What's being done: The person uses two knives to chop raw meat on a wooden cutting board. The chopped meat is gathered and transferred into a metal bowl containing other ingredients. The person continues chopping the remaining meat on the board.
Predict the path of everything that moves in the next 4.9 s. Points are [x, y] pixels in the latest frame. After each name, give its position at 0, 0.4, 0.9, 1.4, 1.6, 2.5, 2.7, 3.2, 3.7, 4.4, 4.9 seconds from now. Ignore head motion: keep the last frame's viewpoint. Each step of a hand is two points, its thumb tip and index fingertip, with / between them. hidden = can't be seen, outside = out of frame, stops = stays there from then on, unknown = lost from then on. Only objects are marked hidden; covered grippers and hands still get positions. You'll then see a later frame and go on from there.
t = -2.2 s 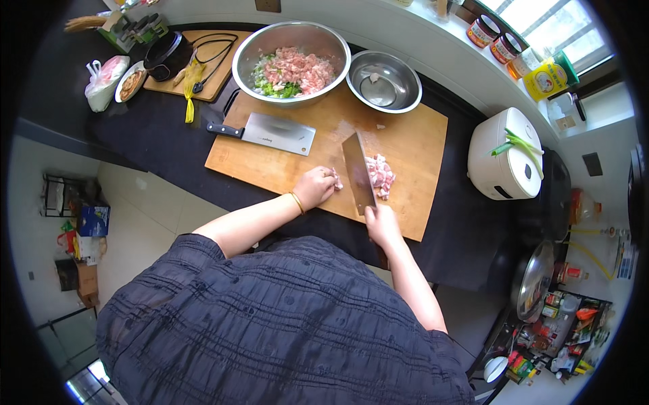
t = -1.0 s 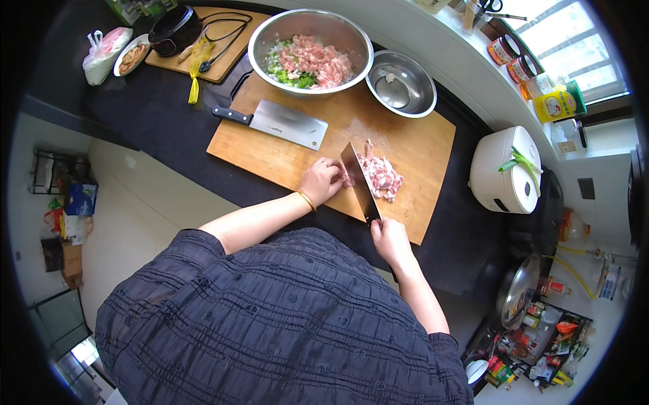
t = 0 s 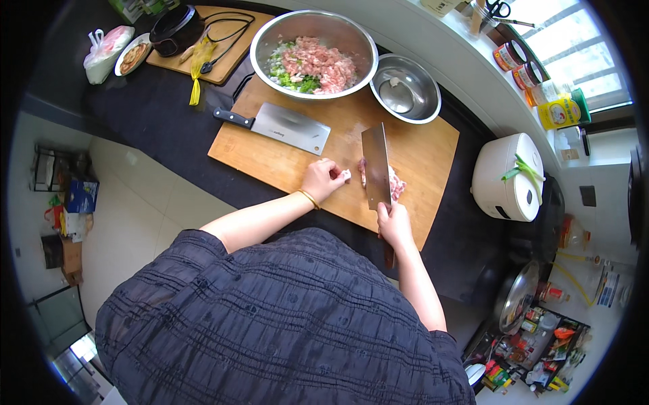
dark cleaver with wooden handle: [377, 170] [372, 181] [372, 182] [365, 184] [364, 179] [359, 166] [373, 164] [366, 195] [355, 165] [372, 159] [363, 193]
left hand: [346, 174]/[337, 174] [345, 167]/[342, 163] [351, 171]/[349, 171] [352, 173]/[347, 169] [354, 174]/[348, 172] [357, 179]/[350, 178] [356, 184]/[352, 178] [353, 180]/[349, 178] [354, 180]/[348, 178] [347, 177]/[345, 174] [355, 183]/[348, 178]
right hand: [380, 202]/[381, 211] [377, 219]/[376, 224] [378, 218]/[378, 223] [375, 218]/[378, 222] [373, 214]/[376, 220] [368, 201]/[370, 200] [377, 197]/[377, 201] [378, 230]/[380, 236] [366, 198]/[368, 200] [378, 197]/[379, 201] [377, 229]/[378, 236]

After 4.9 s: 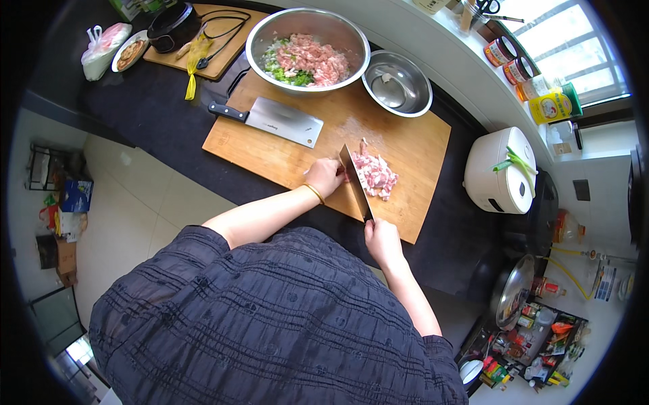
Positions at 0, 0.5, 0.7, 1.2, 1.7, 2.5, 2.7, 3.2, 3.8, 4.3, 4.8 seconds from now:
dark cleaver with wooden handle: [356, 185] [352, 168] [351, 167] [347, 158] [353, 179] [374, 168] [402, 179] [374, 177] [395, 180] [405, 194] [400, 203]
pile of diced raw meat: [375, 174] [375, 174] [375, 174] [375, 174] [375, 174] [375, 174] [375, 174] [355, 170] stops
tiny meat scrap: hidden hidden hidden hidden hidden hidden hidden [312, 172] [325, 171] [371, 118] [390, 80]
left hand: [347, 176]/[341, 172] [347, 176]/[341, 172] [344, 172]/[338, 170] [345, 173]/[339, 170] [343, 166]/[337, 163] [315, 163]/[312, 154] [314, 170]/[309, 162] [301, 137]/[299, 135] [319, 173]/[318, 173] [367, 118]/[366, 114] [382, 95]/[388, 85]
right hand: [370, 221]/[371, 228] [364, 203]/[367, 205] [363, 202]/[366, 203] [358, 191]/[361, 193] [363, 213]/[367, 219] [378, 208]/[379, 212] [401, 214]/[403, 222] [378, 209]/[382, 213] [392, 212]/[390, 225] [398, 230]/[394, 240] [395, 240]/[393, 252]

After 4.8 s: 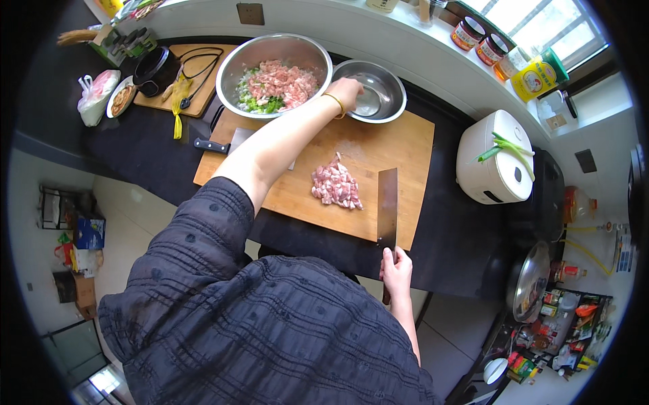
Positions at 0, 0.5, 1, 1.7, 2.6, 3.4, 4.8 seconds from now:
dark cleaver with wooden handle: [387, 211] [386, 203] [372, 204] [369, 192] [373, 177] [360, 171] [365, 172]
steel cleaver with black handle: [245, 144] [245, 144] [245, 144] [249, 149] [295, 194] [289, 196] [295, 200]
left hand: [355, 106]/[360, 94] [352, 116]/[356, 112] [317, 158]/[322, 152] [229, 161]/[225, 151] [303, 206]/[303, 219] [304, 213]/[304, 226] [306, 212]/[310, 224]
right hand: [386, 248]/[386, 260] [385, 242]/[384, 253] [374, 244]/[376, 253] [365, 229]/[369, 236] [380, 204]/[380, 215] [374, 198]/[378, 203] [382, 194]/[386, 209]

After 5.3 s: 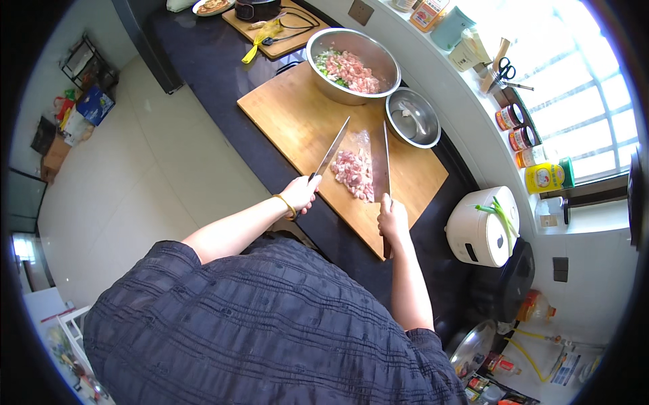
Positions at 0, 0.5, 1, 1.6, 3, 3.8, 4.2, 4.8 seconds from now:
dark cleaver with wooden handle: [381, 165] [378, 161] [372, 169] [379, 170] [374, 176] [366, 177] [382, 169] [384, 163]
right hand: [381, 195]/[378, 213] [379, 187]/[377, 204] [369, 202]/[369, 206] [377, 204]/[386, 209] [376, 210]/[383, 211] [367, 213]/[374, 215] [375, 211]/[380, 214] [375, 205]/[380, 211]

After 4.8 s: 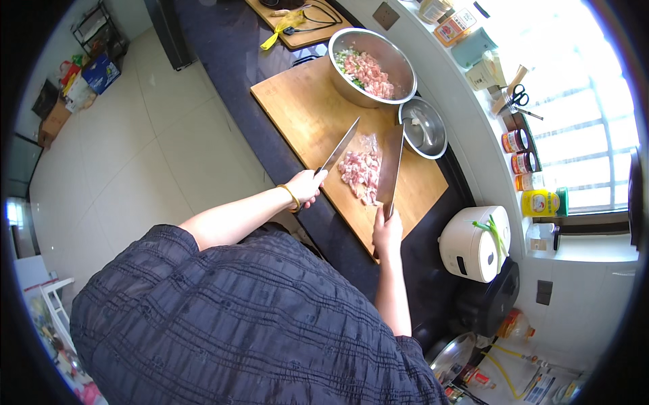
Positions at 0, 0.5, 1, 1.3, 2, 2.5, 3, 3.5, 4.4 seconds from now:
dark cleaver with wooden handle: [390, 169] [379, 184] [394, 179] [388, 181] [386, 179] [379, 165] [366, 165] [371, 166] [373, 167]
right hand: [377, 209]/[380, 216] [374, 219]/[378, 223] [377, 216]/[382, 217] [373, 217]/[378, 222] [374, 218]/[376, 224] [369, 204]/[372, 213] [364, 201]/[368, 204] [368, 200]/[371, 206] [363, 208]/[366, 213]

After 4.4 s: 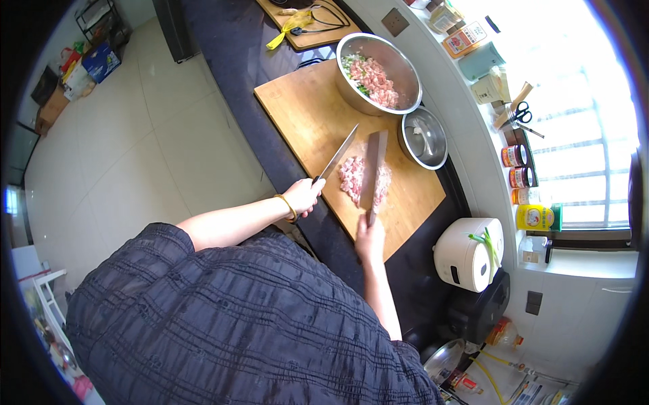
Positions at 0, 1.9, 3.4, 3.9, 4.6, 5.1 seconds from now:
dark cleaver with wooden handle: [373, 174] [369, 175] [351, 173] [355, 175] [361, 181] [374, 180]
steel cleaver with black handle: [338, 155] [332, 153] [327, 151] stops
left hand: [323, 180]/[316, 195] [320, 180]/[314, 195] [316, 178]/[311, 193] [314, 176]/[309, 191] stops
right hand: [362, 215]/[364, 220] [358, 212]/[363, 213] [347, 209]/[354, 211] [348, 211]/[358, 216] [357, 215]/[360, 216] [365, 216]/[363, 228]

